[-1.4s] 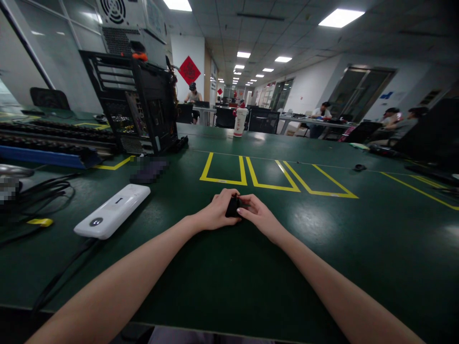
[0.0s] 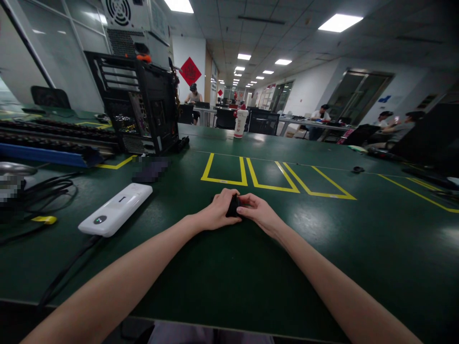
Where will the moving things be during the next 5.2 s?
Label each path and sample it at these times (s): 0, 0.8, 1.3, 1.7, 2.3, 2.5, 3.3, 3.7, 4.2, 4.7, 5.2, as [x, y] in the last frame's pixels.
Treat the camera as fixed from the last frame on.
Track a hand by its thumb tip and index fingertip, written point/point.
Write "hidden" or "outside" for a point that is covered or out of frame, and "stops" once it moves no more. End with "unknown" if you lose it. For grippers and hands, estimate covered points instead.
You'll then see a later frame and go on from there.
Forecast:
small black device: [233, 206] [233, 208] [233, 209] [233, 220] [233, 215] stops
left hand: [240, 220]/[243, 196] [240, 221]/[243, 198] [240, 223]/[242, 200] [239, 234]/[243, 208] [239, 230]/[244, 205] stops
right hand: [237, 211]/[237, 201] [241, 208]/[240, 203] [239, 209]/[238, 204] [240, 220]/[240, 212] [239, 213]/[239, 207] [240, 214]/[240, 208] [240, 220]/[240, 210] [241, 222]/[242, 209] [238, 215]/[238, 213] [239, 215]/[240, 208] [239, 216]/[242, 211]

